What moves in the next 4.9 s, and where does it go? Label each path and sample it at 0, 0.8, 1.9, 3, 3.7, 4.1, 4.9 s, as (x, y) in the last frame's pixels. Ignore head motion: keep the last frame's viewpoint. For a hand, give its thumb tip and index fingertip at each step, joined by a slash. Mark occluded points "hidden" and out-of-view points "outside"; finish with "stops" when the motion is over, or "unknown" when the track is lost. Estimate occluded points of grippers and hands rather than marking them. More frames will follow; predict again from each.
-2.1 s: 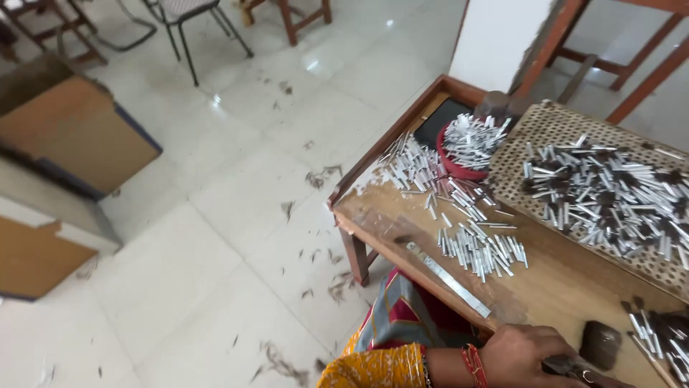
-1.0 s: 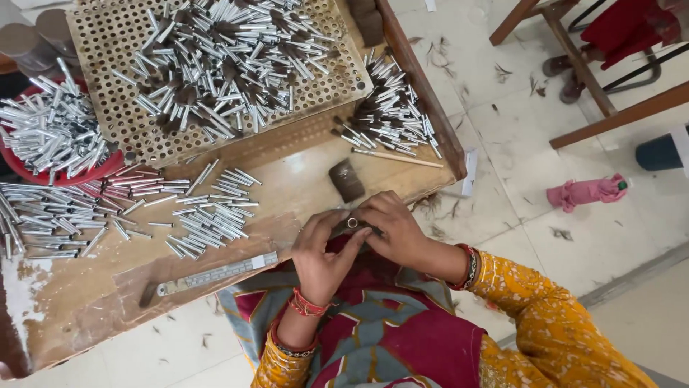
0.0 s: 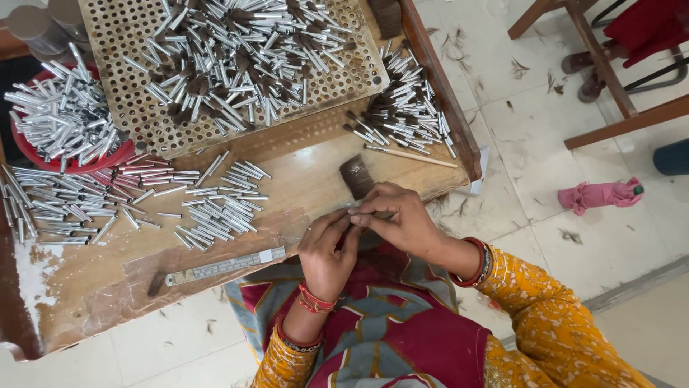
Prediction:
small tuft of brown bristles: (353, 216) (361, 256) (359, 263) hidden (362, 261) (362, 264) hidden
left hand: (355, 226)/(348, 216) (355, 262)/(365, 257) (357, 267)/(355, 265) (180, 238)/(178, 237) (344, 255)/(342, 248) (346, 256)/(345, 253) (340, 251)/(337, 249)
right hand: (358, 221)/(354, 212) (375, 256)/(368, 251) (375, 276)/(360, 262) (386, 253)/(376, 245) (379, 255)/(371, 249) (377, 262)/(370, 256) (371, 260)/(360, 246)

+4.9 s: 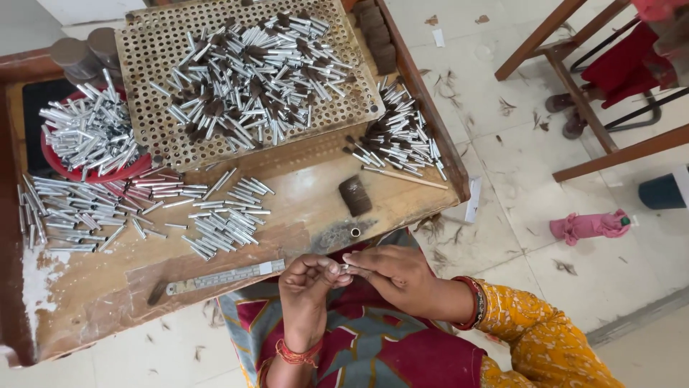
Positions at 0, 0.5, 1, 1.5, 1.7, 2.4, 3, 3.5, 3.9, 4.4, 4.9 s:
thin wooden-handled brush: (405, 177) (405, 177) (405, 177) (405, 177) (405, 177) (400, 179) (392, 230) (371, 252) (401, 214) (390, 193) (390, 193)
silver metal ferrule: (343, 267) (347, 269) (349, 268) (346, 265) (346, 264) (316, 249) (310, 241) (323, 245) (322, 241) (342, 249) (343, 252)
small tuft of brown bristles: hidden hidden hidden (355, 263) (356, 263) hidden hidden hidden (315, 233) hidden hidden
left hand: (332, 264)/(329, 262) (335, 268)/(332, 265) (339, 271)/(332, 263) (333, 268)/(330, 263) (334, 267)/(330, 264) (321, 256)/(318, 246) (309, 247)/(309, 239) (323, 249)/(319, 243) (322, 252)/(315, 242) (344, 260)/(338, 253) (347, 262)/(340, 254)
right hand: (362, 271)/(352, 257) (360, 277)/(346, 260) (363, 277)/(353, 261) (359, 282)/(355, 254) (359, 284)/(356, 251) (395, 203)/(392, 190) (391, 235)/(386, 223) (381, 255)/(369, 248) (397, 222)/(391, 213) (351, 250)/(345, 238) (348, 248)/(349, 244)

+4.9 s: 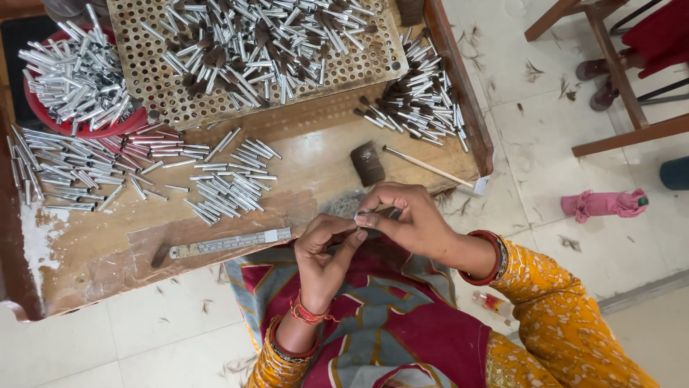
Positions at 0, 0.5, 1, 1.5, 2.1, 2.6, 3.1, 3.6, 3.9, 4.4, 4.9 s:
steel ruler: (230, 242) (230, 242) (243, 233) (244, 230) stops
silver metal ferrule: (357, 223) (352, 230) (330, 231) (327, 228) (389, 165) (414, 142) stops
small tuft of brown bristles: hidden hidden (318, 232) (315, 229) (360, 179) (398, 136) stops
left hand: (360, 234)/(354, 226) (343, 254)/(330, 248) (287, 249)/(275, 230) (289, 250)/(284, 228) (310, 226)/(300, 205) (375, 167)/(375, 147) (381, 179)/(379, 136) (379, 182)/(378, 141) (375, 174)/(374, 135) (338, 191)/(323, 172) (376, 237)/(377, 228)
right hand: (364, 220)/(364, 215) (353, 241)/(354, 236) (336, 240)/(324, 231) (331, 236)/(319, 228) (396, 184)/(386, 169) (411, 200)/(393, 186) (396, 200)/(393, 186) (395, 198)/(390, 187) (397, 207)/(394, 200) (401, 218)/(387, 199) (403, 240)/(393, 223)

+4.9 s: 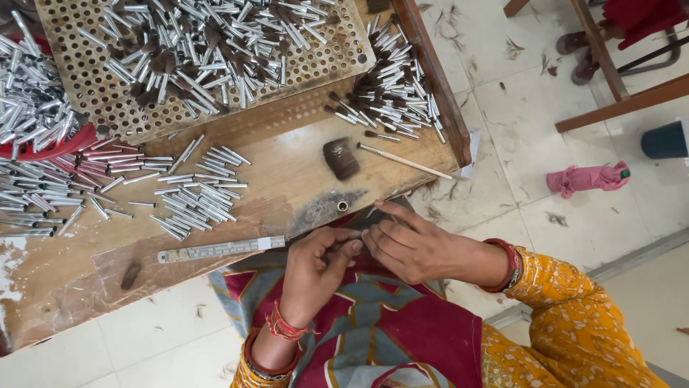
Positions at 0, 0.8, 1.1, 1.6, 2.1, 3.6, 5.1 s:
small tuft of brown bristles: (362, 236) (361, 234) (356, 209) (349, 208) hidden hidden hidden
left hand: (355, 245)/(355, 235) (349, 245)/(350, 245) (345, 218)/(337, 202) (342, 218)/(341, 206) (343, 228)/(327, 204) (197, 250)/(201, 233) (354, 222)/(334, 206)
right hand: (381, 247)/(369, 232) (379, 238)/(373, 233) (369, 212)/(365, 207) (361, 215)/(351, 202) (363, 236)/(347, 207) (360, 215)/(359, 201) (357, 221)/(347, 201)

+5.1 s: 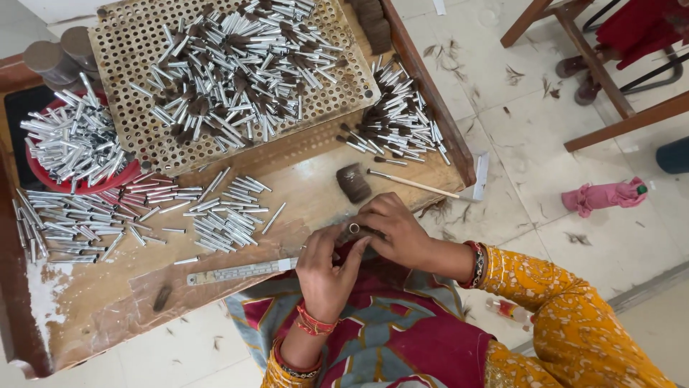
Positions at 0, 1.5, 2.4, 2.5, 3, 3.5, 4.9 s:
silver metal ferrule: (186, 261) (186, 261) (186, 261) (186, 261) (186, 261) hidden (359, 272)
small tuft of brown bristles: hidden (352, 245) (368, 256) (371, 258) (358, 271) hidden (363, 271)
left hand: (361, 239)/(343, 224) (346, 251)/(358, 247) (354, 259)/(354, 258) (358, 262)/(357, 263) (356, 273)/(359, 268) (184, 262)/(183, 256) (348, 265)/(345, 258)
right hand: (365, 239)/(356, 220) (367, 244)/(360, 240) (388, 269)/(377, 248) (379, 273)/(363, 244) (375, 277)/(363, 268) (389, 255)/(372, 249) (377, 268)/(370, 262)

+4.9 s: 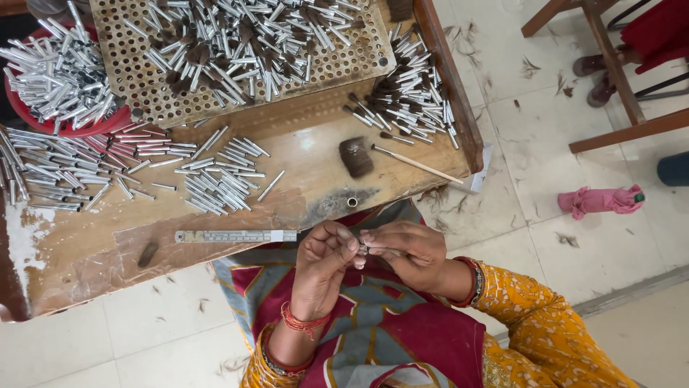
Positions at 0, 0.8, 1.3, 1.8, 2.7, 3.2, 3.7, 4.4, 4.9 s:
thin wooden-handled brush: (418, 164) (418, 164) (418, 164) (418, 164) (418, 164) (416, 174) (384, 222) (395, 214) (427, 167)
silver metal ferrule: (361, 250) (359, 244) (361, 243) (363, 243) (357, 241) (317, 219) (323, 209) (317, 201) (357, 219)
small tuft of brown bristles: (366, 250) hidden hidden hidden hidden hidden hidden (304, 194) hidden
left hand: (350, 242)/(347, 235) (349, 242)/(340, 237) (350, 244)/(341, 235) (352, 243)/(344, 237) (350, 237)/(344, 230) (321, 226)/(319, 217) (323, 215)/(322, 205) (328, 214)/(321, 202) (357, 229)/(353, 221)
right hand: (380, 248)/(374, 241) (372, 252)/(361, 233) (378, 252)/(367, 234) (379, 251)/(372, 238) (368, 251)/(363, 228) (406, 189)/(406, 167) (395, 230)/(374, 217) (398, 219)/(378, 203) (386, 201)/(380, 188)

